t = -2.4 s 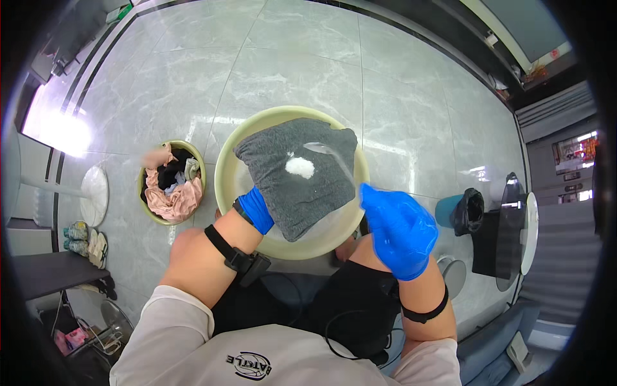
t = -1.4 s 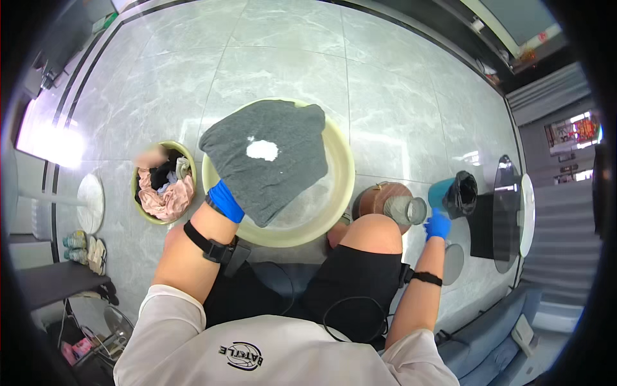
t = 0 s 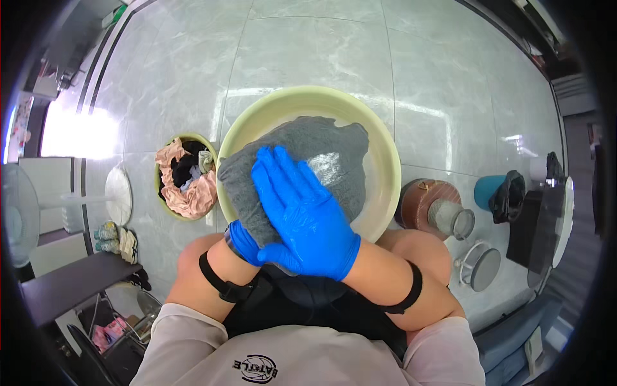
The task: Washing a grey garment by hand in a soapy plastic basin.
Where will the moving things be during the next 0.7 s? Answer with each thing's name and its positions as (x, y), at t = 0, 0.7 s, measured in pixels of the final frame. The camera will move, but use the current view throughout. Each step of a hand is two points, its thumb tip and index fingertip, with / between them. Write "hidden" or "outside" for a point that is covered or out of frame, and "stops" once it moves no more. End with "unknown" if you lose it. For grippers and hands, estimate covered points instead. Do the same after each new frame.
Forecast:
grey garment: (294, 174) (275, 195)
right hand: (258, 253)/(262, 168) (287, 172)/(334, 114)

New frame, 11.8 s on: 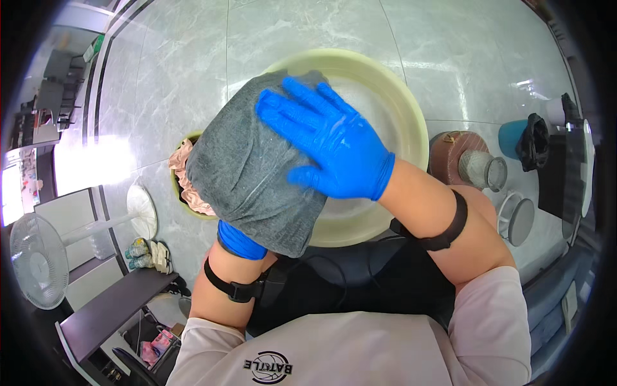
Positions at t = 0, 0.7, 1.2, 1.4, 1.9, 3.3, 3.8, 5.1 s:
grey garment: (258, 164) (262, 150) (270, 155) (263, 154) (255, 153) (296, 158) (295, 180) (311, 144)
right hand: (292, 172)/(262, 115) (332, 78)/(308, 76) (295, 144)/(296, 74) (276, 184)/(288, 99) (305, 94)/(300, 78) (353, 85)/(348, 94) (369, 163)/(335, 134) (367, 124)/(343, 95)

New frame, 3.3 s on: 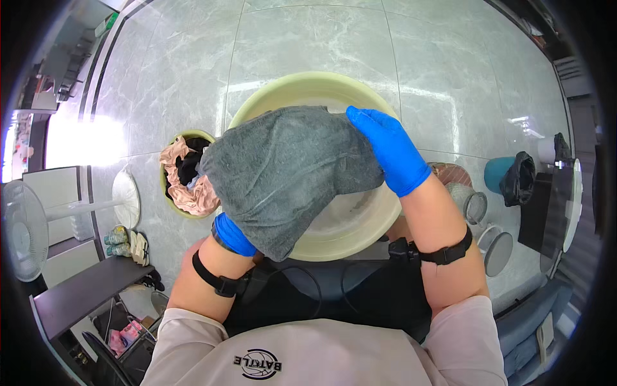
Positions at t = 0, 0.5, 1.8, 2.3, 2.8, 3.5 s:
grey garment: (287, 176) (283, 196) (303, 165) (307, 156) (305, 112) (306, 153)
left hand: (309, 185)/(306, 148) (292, 203)/(303, 168) (248, 152)/(260, 126) (235, 160)/(244, 127) (224, 140)/(246, 104) (204, 176)/(228, 103)
right hand: (350, 115)/(344, 121) (353, 190)/(326, 157) (357, 154)/(339, 122) (377, 152)/(371, 96) (385, 114)/(369, 87) (389, 113)/(364, 97)

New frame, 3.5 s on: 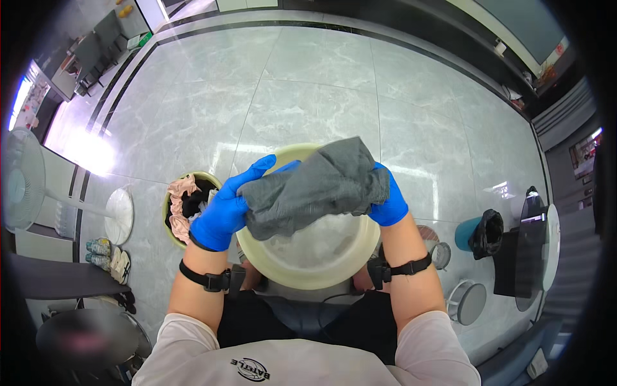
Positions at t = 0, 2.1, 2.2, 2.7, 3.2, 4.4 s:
grey garment: (313, 188) (312, 195) (312, 195) (307, 196) (309, 216) (312, 206)
left hand: (256, 184)/(274, 148) (267, 175)/(288, 169) (279, 186)/(290, 176) (291, 193)/(292, 183) (303, 209)/(307, 209) (310, 196)/(311, 183)
right hand: (365, 171)/(350, 160) (356, 181)/(339, 173) (355, 183)/(339, 174) (326, 190)/(321, 178) (307, 211)/(306, 209) (313, 202)/(313, 190)

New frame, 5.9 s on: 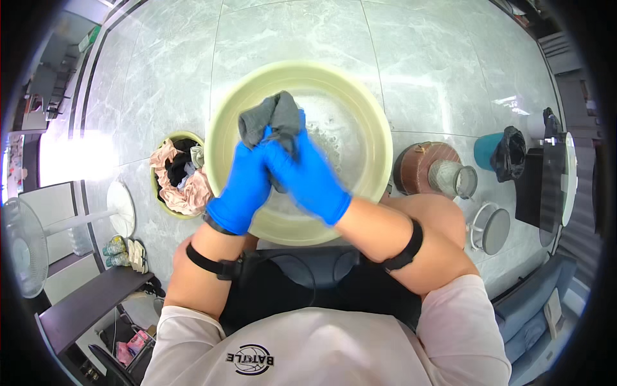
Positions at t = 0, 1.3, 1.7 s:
grey garment: (271, 127) (252, 124) (274, 120)
left hand: (270, 134)/(276, 117) (246, 131)/(272, 111) (242, 118)/(262, 103)
right hand: (270, 149)/(292, 120) (254, 162)/(284, 111) (315, 84)/(289, 85)

